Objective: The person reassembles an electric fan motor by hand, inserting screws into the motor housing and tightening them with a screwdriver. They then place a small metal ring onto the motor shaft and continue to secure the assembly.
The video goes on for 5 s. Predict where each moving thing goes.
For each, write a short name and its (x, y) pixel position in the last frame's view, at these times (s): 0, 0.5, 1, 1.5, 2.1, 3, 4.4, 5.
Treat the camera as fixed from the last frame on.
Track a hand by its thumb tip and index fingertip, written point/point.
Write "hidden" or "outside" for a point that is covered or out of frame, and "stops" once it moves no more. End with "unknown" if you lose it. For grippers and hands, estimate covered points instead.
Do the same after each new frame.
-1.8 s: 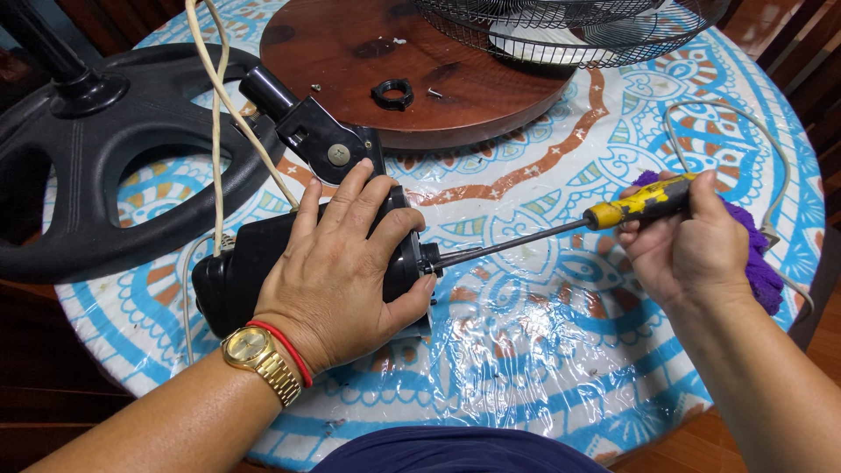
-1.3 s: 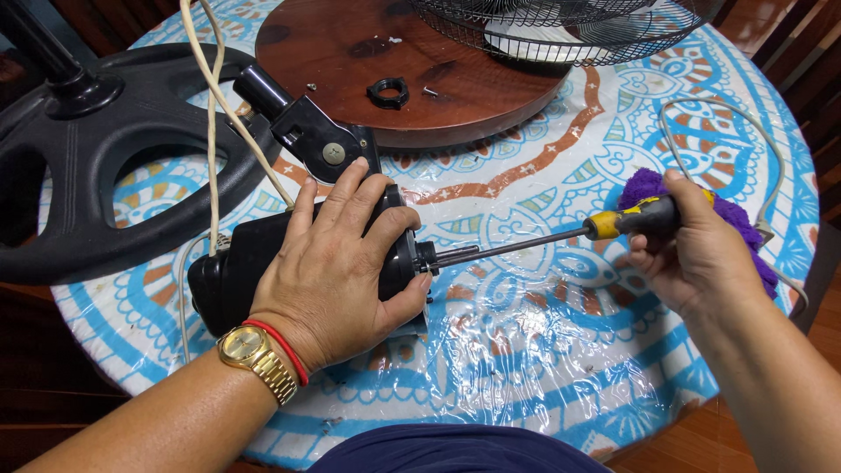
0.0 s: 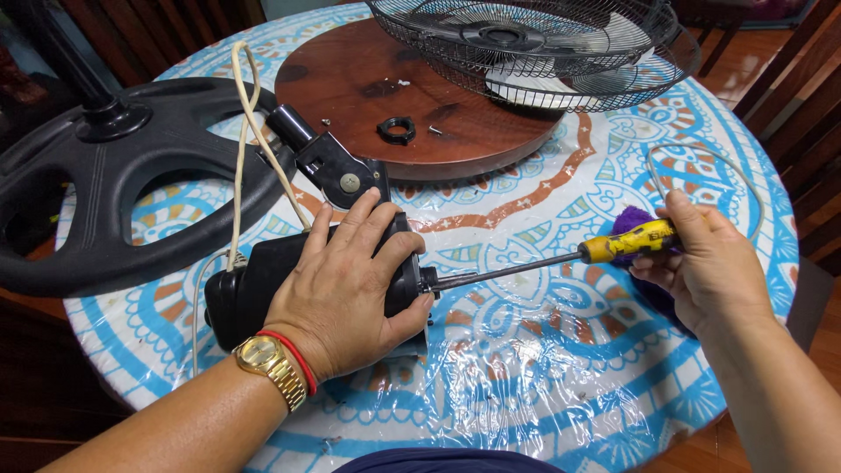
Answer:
yellow and black screwdriver: (594, 250) (593, 254) (588, 264) (593, 255) (593, 273) (584, 285) (585, 267) (586, 258)
black fan motor with cord: (315, 276) (314, 278) (297, 276) (302, 289) (341, 286) (330, 300) stops
left hand: (429, 305)/(417, 242) (421, 300)/(411, 239) (410, 303)/(406, 236) (411, 306)/(402, 244) (422, 305)/(416, 243) (423, 313)/(410, 251) stops
right hand: (681, 193)/(662, 208) (681, 215)/(665, 210) (697, 230)/(671, 206) (700, 213)/(663, 200) (703, 249)/(681, 267) (657, 260)/(657, 284) (675, 238)/(673, 270) (677, 240)/(662, 235)

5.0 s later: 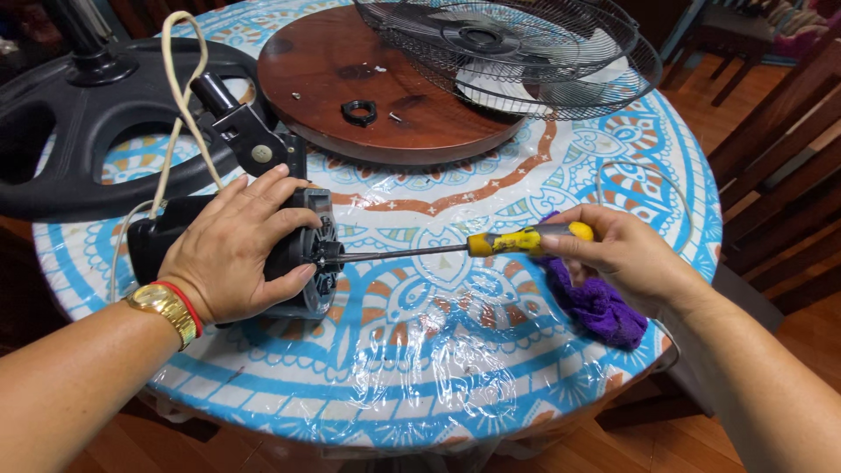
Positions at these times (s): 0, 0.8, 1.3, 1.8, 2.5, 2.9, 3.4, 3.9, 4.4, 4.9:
right hand: (552, 238)/(546, 234) (547, 228)/(549, 249) (550, 241)/(540, 241) (553, 262)/(550, 252) (556, 231)/(549, 233) (551, 239)/(546, 230) (552, 241)/(546, 215) (559, 227)/(557, 269) (551, 223)/(561, 274) (544, 223)/(537, 234)

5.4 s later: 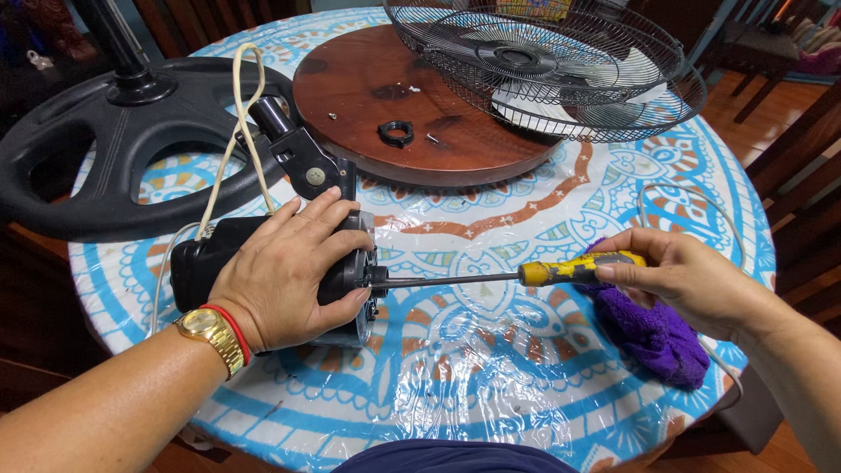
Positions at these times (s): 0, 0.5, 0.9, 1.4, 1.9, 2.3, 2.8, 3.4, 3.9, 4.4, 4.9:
yellow and black screwdriver: (531, 275) (535, 268) (531, 269) (533, 278) (537, 279) (533, 284) (532, 286) (527, 302) (528, 287) (531, 294) (533, 281)
left hand: (366, 295)/(364, 240) (366, 297)/(366, 241) (367, 296)/(365, 241) (365, 297)/(366, 239) (382, 274)/(357, 199) (370, 260)/(359, 199) (359, 257)/(359, 207) (363, 262)/(358, 208) stops
right hand: (604, 264)/(599, 270) (614, 266)/(607, 263) (613, 246)/(618, 282) (619, 251)/(604, 283) (630, 270)/(617, 282) (618, 266)/(607, 286) (612, 262)/(600, 290) (607, 284)/(598, 310) (618, 262)/(600, 290) (615, 274)/(605, 299) (633, 263)/(610, 284)

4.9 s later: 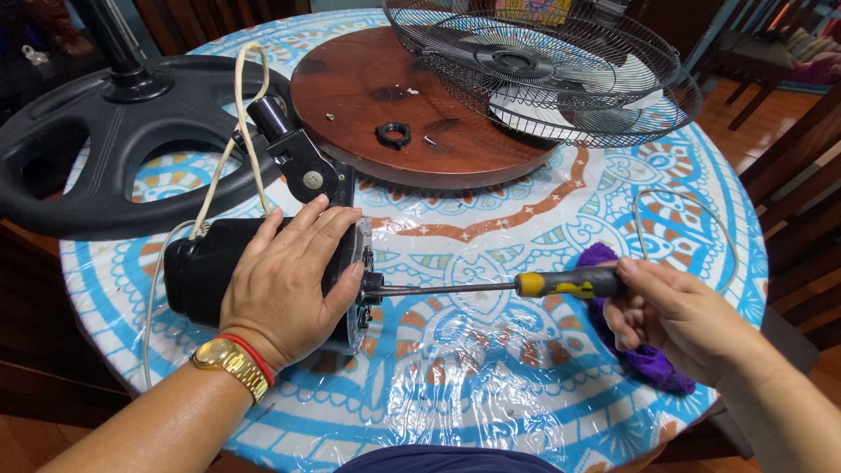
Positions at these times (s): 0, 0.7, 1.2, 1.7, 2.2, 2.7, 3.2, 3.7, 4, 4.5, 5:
right hand: (625, 268)/(602, 288) (601, 254)/(598, 291) (612, 268)/(599, 296) (611, 276)/(599, 275) (596, 277)/(584, 264) (589, 289)/(587, 305) (584, 280)/(571, 287) (575, 295)/(567, 272) (568, 293)/(575, 293) (537, 320)/(568, 286) (549, 310)/(561, 273)

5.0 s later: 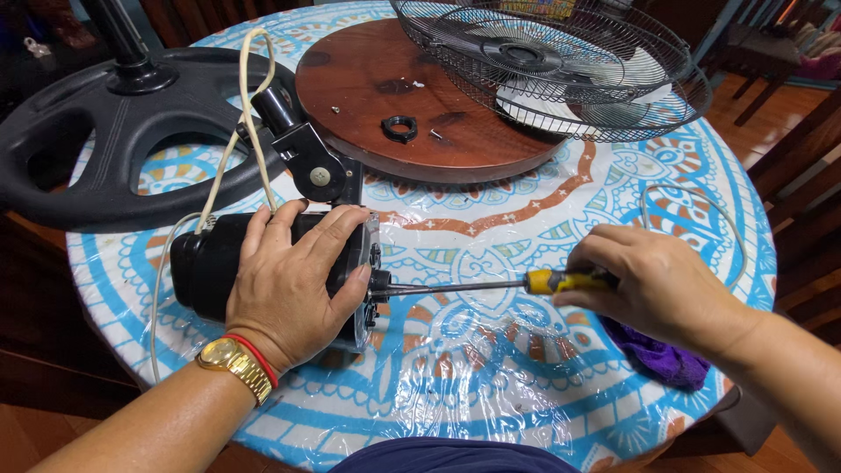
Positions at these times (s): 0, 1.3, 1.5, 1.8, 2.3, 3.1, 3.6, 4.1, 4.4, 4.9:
yellow and black screwdriver: (536, 282) (540, 311) (542, 278) (537, 308) (540, 290) (533, 337) (540, 280) (544, 300) (539, 306) (546, 299)
black fan motor with cord: (275, 269) (278, 267) (279, 267) (278, 269) (278, 264) (279, 265) (289, 250) (300, 247) (296, 249) (293, 257)
left hand: (366, 271)/(363, 208) (366, 262)/(366, 204) (365, 261)/(364, 204) (358, 258)/(365, 206) (372, 266)/(364, 207) (369, 285)/(363, 212) (385, 227)/(371, 198) (375, 206)/(380, 206) (376, 211)/(378, 206) (382, 241)/(373, 209)
right hand: (559, 308)/(573, 271) (551, 334)/(556, 315) (559, 303)/(560, 268) (541, 325)/(550, 308) (548, 316)/(552, 275) (528, 360)/(542, 341) (558, 299)/(554, 260) (557, 322)/(548, 281) (553, 329)/(544, 285) (570, 319)/(561, 283)

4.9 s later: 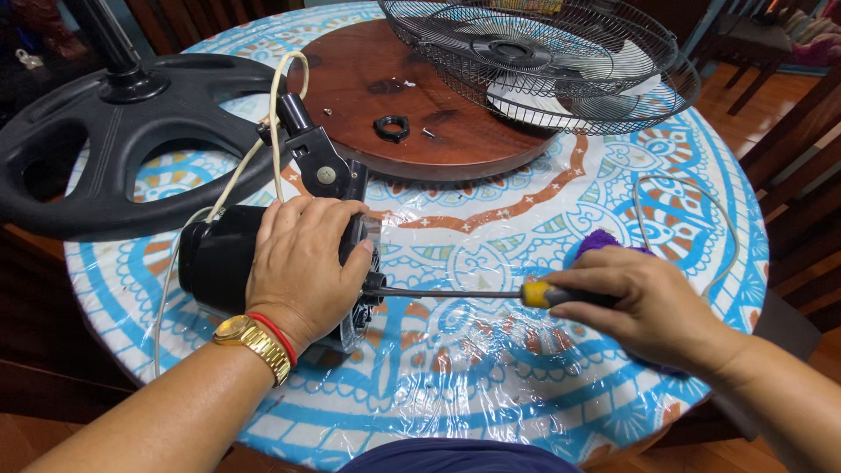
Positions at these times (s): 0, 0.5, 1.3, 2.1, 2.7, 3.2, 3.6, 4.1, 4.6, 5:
yellow and black screwdriver: (534, 294) (553, 296) (519, 310) stops
black fan motor with cord: (281, 263) (277, 266) (303, 279) (301, 282) (287, 290) (305, 296) (355, 240) (365, 239) (358, 228) (347, 227)
small silver screw: (428, 133) (428, 133) (428, 133) hidden hidden (419, 275) (478, 152) (479, 148) (457, 109) (440, 114)
left hand: (369, 244)/(360, 212) (346, 221)/(301, 175) (316, 162)/(304, 194) (314, 177)/(296, 193) (288, 195)/(287, 199) (286, 200)/(270, 213) (257, 207)/(243, 223) (254, 223)/(257, 224) (164, 129)/(107, 55) (246, 208)/(223, 133)
right hand: (558, 313)/(548, 278) (566, 317)/(574, 299) (423, 190)/(423, 177) (439, 146)/(432, 140) (425, 295)/(417, 284) (419, 276)/(417, 258) (484, 154)/(483, 130) (488, 146)/(481, 126) (463, 113)/(455, 90) (446, 116)/(436, 92)

